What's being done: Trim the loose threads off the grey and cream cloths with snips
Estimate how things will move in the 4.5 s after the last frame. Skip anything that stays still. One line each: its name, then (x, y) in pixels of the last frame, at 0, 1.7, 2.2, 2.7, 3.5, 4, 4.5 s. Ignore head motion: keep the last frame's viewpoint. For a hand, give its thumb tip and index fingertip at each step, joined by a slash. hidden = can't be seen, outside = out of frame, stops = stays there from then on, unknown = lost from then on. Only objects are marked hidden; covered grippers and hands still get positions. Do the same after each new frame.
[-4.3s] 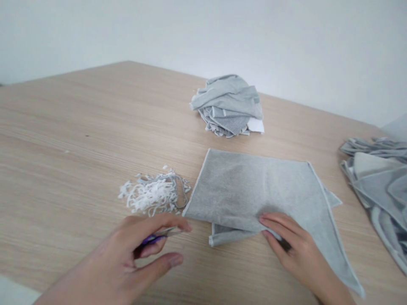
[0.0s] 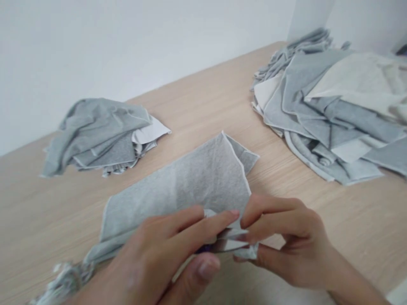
purple-handled thread snips: (215, 246) hidden hidden hidden (207, 225) (158, 263) (124, 299)
grey cloth with white stitched edges: (188, 191) (185, 191) (185, 195) (180, 196) (173, 196) (165, 202) (145, 236)
right hand: (238, 254)/(238, 261) (231, 248)/(232, 250) (234, 242)/(226, 249) (233, 236)/(226, 243) (227, 232)/(225, 234) (265, 273)/(251, 240) outside

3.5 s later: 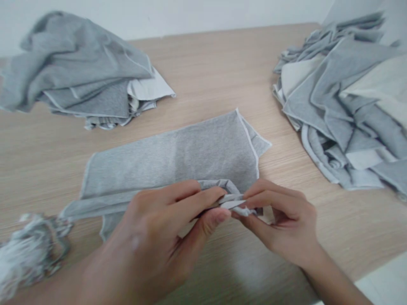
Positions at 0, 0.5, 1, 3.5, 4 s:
purple-handled thread snips: (221, 202) (157, 231) (112, 260) (151, 259) (156, 239)
grey cloth with white stitched edges: (181, 165) (166, 170) (142, 202) (170, 184) (162, 192)
left hand: (224, 212)/(229, 200) (161, 245)/(176, 220) (119, 267)/(132, 240) (165, 266)/(171, 245) (166, 244)/(176, 221)
right hand: (236, 212)/(237, 214) (262, 253)/(257, 223) outside/(241, 287) (289, 235)/(266, 235) (276, 234)/(268, 238)

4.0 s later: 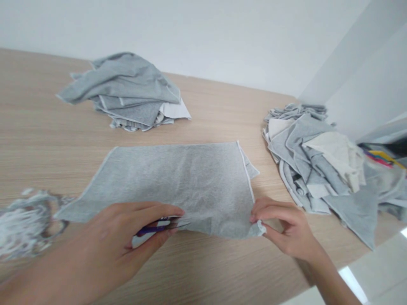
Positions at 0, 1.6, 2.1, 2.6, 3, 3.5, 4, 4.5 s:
purple-handled thread snips: (162, 225) hidden (233, 211) (232, 210) (230, 210) (229, 207) (226, 198) (230, 212)
grey cloth with white stitched edges: (178, 185) (189, 170) (186, 170) (192, 170) (194, 170) (191, 173) (190, 171) (188, 172)
right hand: (256, 228)/(251, 227) (242, 226)/(242, 211) (245, 213)/(242, 213) (244, 206)/(243, 212) (242, 211)/(242, 211) (236, 215)/(240, 210) (237, 211)/(239, 212) (238, 210)/(236, 212)

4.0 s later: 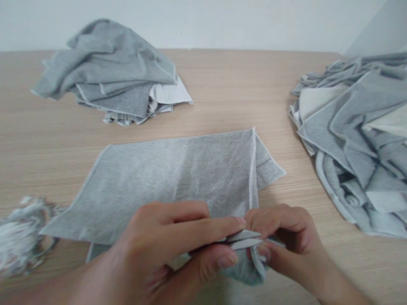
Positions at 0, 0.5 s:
purple-handled thread snips: (228, 242) (237, 259)
left hand: (228, 251)/(251, 227) (245, 272)/(260, 256)
right hand: (250, 255)/(253, 256) (251, 256)/(248, 249)

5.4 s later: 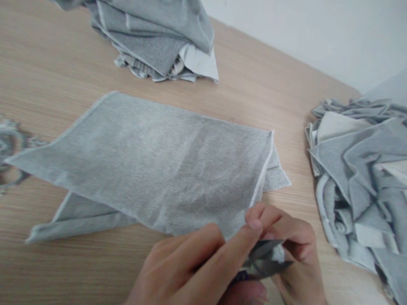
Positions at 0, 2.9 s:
purple-handled thread snips: (248, 268) (227, 239)
left hand: (255, 285)/(255, 225) (275, 258)/(250, 275)
right hand: (274, 259)/(269, 250) (253, 270)/(251, 264)

